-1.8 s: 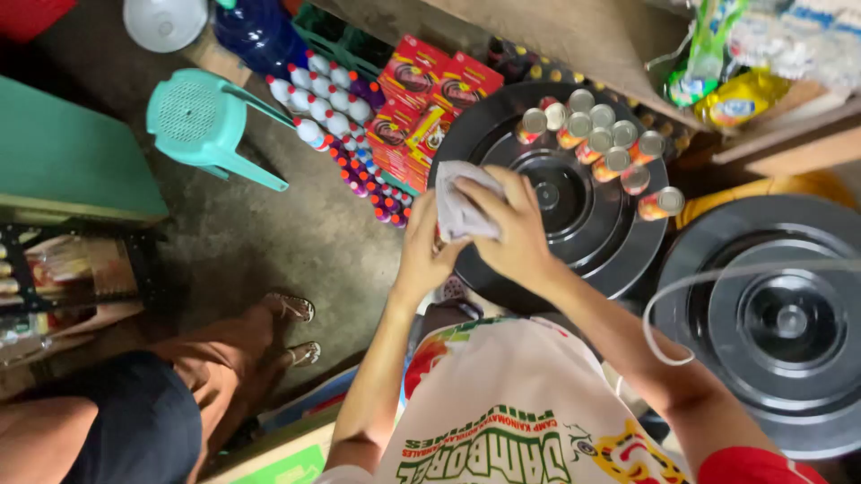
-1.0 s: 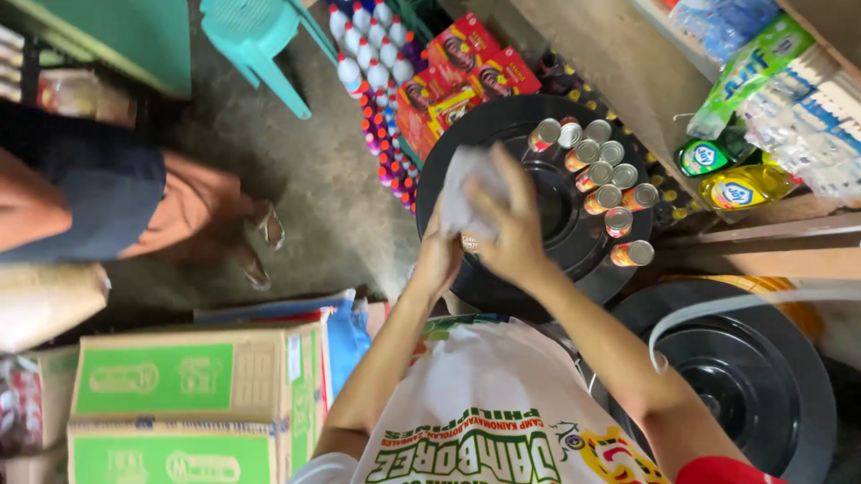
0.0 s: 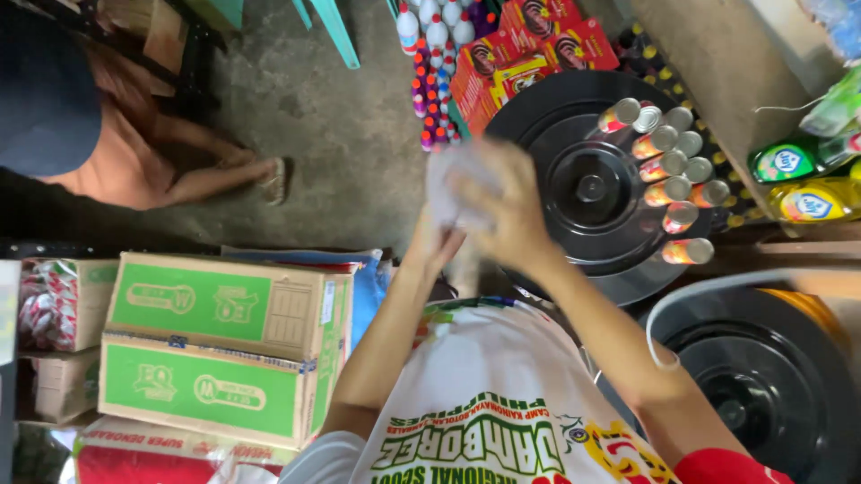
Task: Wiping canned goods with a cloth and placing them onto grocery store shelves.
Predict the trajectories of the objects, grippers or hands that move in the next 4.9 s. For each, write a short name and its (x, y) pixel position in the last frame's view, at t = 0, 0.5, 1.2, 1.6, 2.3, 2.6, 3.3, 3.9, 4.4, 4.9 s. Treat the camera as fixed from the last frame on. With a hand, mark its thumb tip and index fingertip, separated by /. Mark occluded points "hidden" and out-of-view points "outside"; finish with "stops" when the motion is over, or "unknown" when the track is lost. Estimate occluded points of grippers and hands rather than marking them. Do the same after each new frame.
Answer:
light grey cloth: (460, 186) (454, 186) (506, 123) (480, 188) (516, 183) (542, 171) (466, 198) (466, 110) (457, 81) (429, 109)
red and orange Lucky 7 can: (490, 164) (473, 145) (493, 180) (454, 148) (454, 148) (461, 156) (469, 146) (435, 140) (438, 143) (430, 171)
left hand: (445, 180)/(478, 167) (447, 158)/(487, 161) (466, 146)/(499, 137) (425, 140)/(469, 136) (420, 146)/(457, 131) (423, 141)/(465, 127) (436, 140)/(476, 125) (446, 165)/(420, 100) (417, 123)/(437, 99) (419, 122)/(448, 115)
right hand: (457, 215)/(450, 179) (447, 221)/(440, 178) (504, 154)/(515, 105) (475, 212)/(478, 174) (521, 185)/(520, 158) (559, 171)/(558, 151) (471, 211)/(463, 174) (462, 128)/(467, 82) (448, 108)/(469, 53) (412, 140)/(422, 88)

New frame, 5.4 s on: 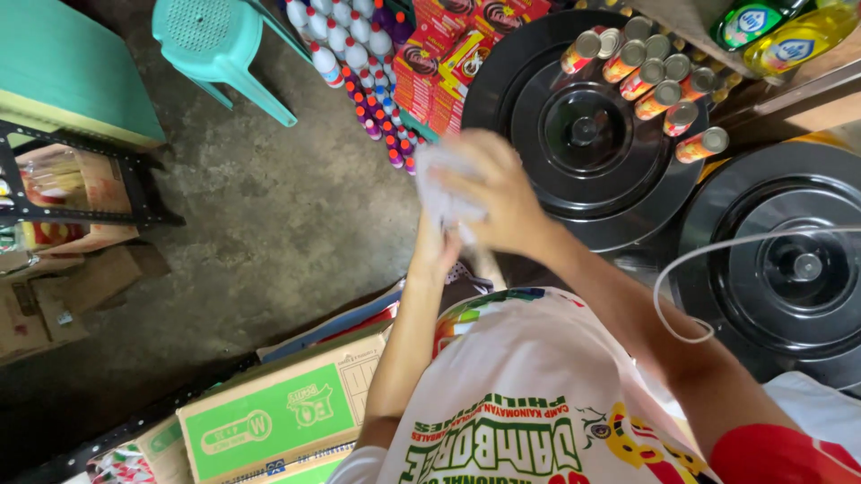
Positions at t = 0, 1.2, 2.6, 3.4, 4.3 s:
light grey cloth: (447, 188) (508, 195) (530, 190) (576, 247) (622, 238)
red and orange Lucky 7 can: hidden (483, 173) (522, 206) (554, 226) (595, 212)
left hand: (436, 187)/(457, 170) (492, 193)/(469, 157) (508, 193)/(512, 171) (536, 207)/(538, 191) (561, 194)/(601, 181)
right hand: (449, 217)/(431, 174) (508, 218)/(501, 177) (534, 183)/(522, 176) (584, 220)/(568, 224) (651, 225)/(615, 203)

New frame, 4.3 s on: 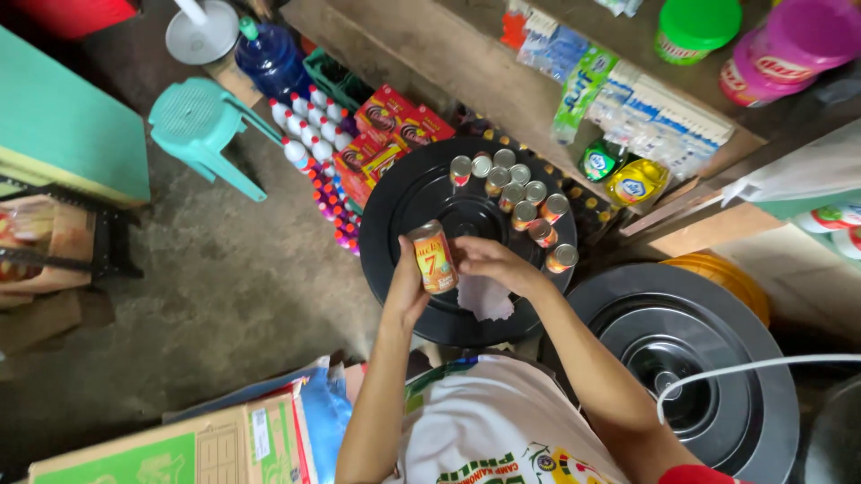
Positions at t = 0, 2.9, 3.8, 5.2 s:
light grey cloth: (484, 294) (484, 294) (484, 294) (634, 433)
red and orange Lucky 7 can: (432, 257) outside outside hidden
red and orange Lucky 7 can: (561, 258) (561, 258) (561, 258) (570, 276)
right hand: (461, 264)/(444, 249) outside outside (653, 476)/(607, 416)

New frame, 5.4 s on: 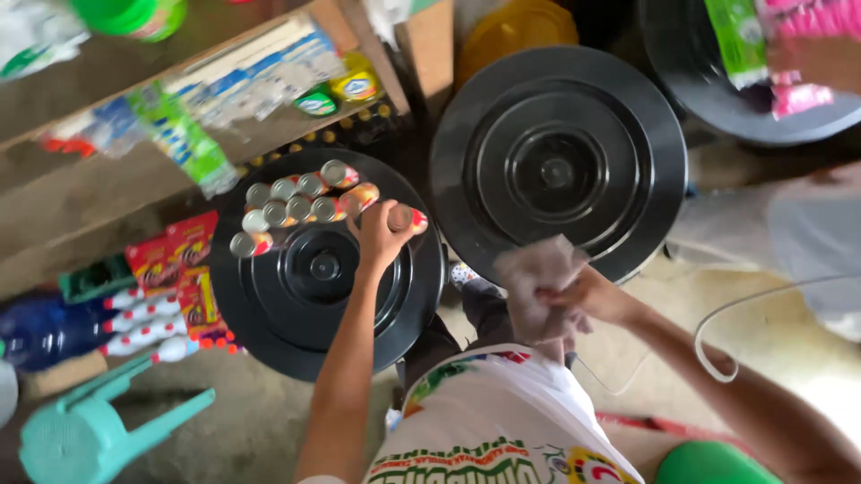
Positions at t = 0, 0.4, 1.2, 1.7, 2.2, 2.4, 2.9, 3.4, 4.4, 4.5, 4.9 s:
light grey cloth: (541, 286) (466, 247) outside outside outside outside outside outside outside outside outside
red and orange Lucky 7 can: (406, 219) (362, 335) outside outside outside outside outside outside outside outside outside
left hand: (415, 224)/(393, 202) (397, 287)/(371, 251) (310, 483)/(315, 426) outside outside outside outside outside outside outside outside
right hand: (558, 291)/(531, 266) (477, 261)/(460, 221) (372, 468)/outside outside outside outside outside outside outside outside outside

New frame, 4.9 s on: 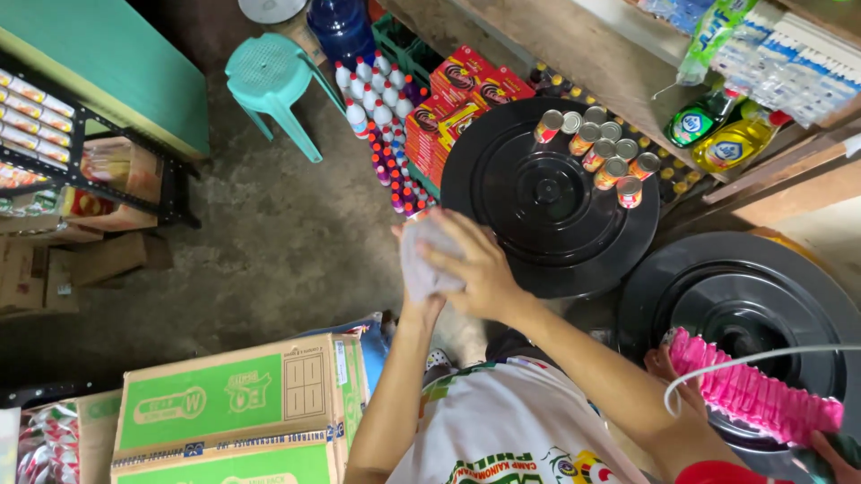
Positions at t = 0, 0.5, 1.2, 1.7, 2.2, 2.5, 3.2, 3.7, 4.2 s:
light grey cloth: (428, 259) (465, 201) (449, 247) (456, 245) (491, 237) (465, 226) (529, 286) (551, 262) (569, 275)
red and orange Lucky 7 can: (422, 218) (458, 237) (424, 219) (425, 223) (434, 226) (459, 258) (456, 237) (471, 247) (502, 232)
left hand: (396, 232)/(428, 211) (428, 209)/(457, 204) (398, 222)/(436, 207) (398, 224)/(434, 209) (401, 215)/(435, 201) (433, 227)/(459, 213) (428, 222)/(457, 220) (448, 224)/(479, 227) (481, 209)/(519, 216)
right hand: (435, 275)/(426, 230) (460, 214)/(450, 202) (457, 268)/(442, 239) (461, 266)/(448, 238) (486, 256)/(478, 222) (463, 244)/(458, 205) (518, 267)/(522, 255) (524, 282)/(543, 254) (540, 238)/(531, 237)

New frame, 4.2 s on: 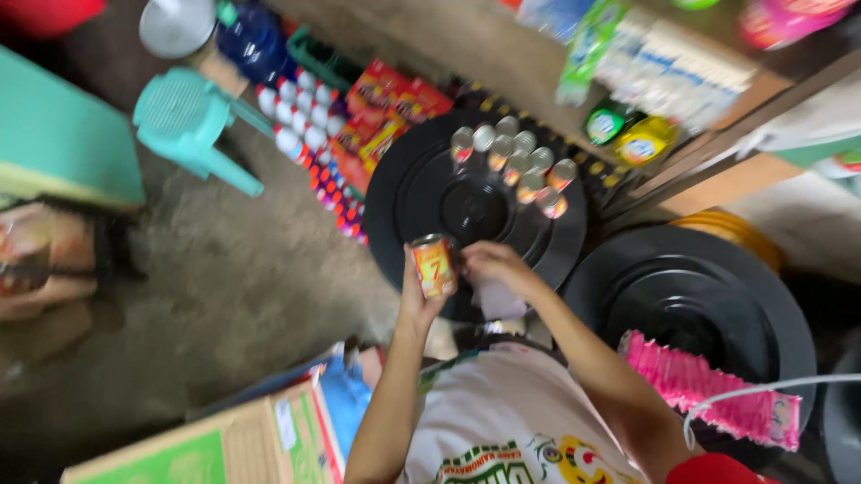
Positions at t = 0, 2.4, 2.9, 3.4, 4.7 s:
red and orange Lucky 7 can: (432, 266) outside outside hidden hidden
red and orange Lucky 7 can: (550, 203) (550, 203) (550, 203) (550, 203) (612, 234)
right hand: (475, 258)/(468, 256) outside outside (495, 399)/(504, 405) (552, 358)/(551, 359)

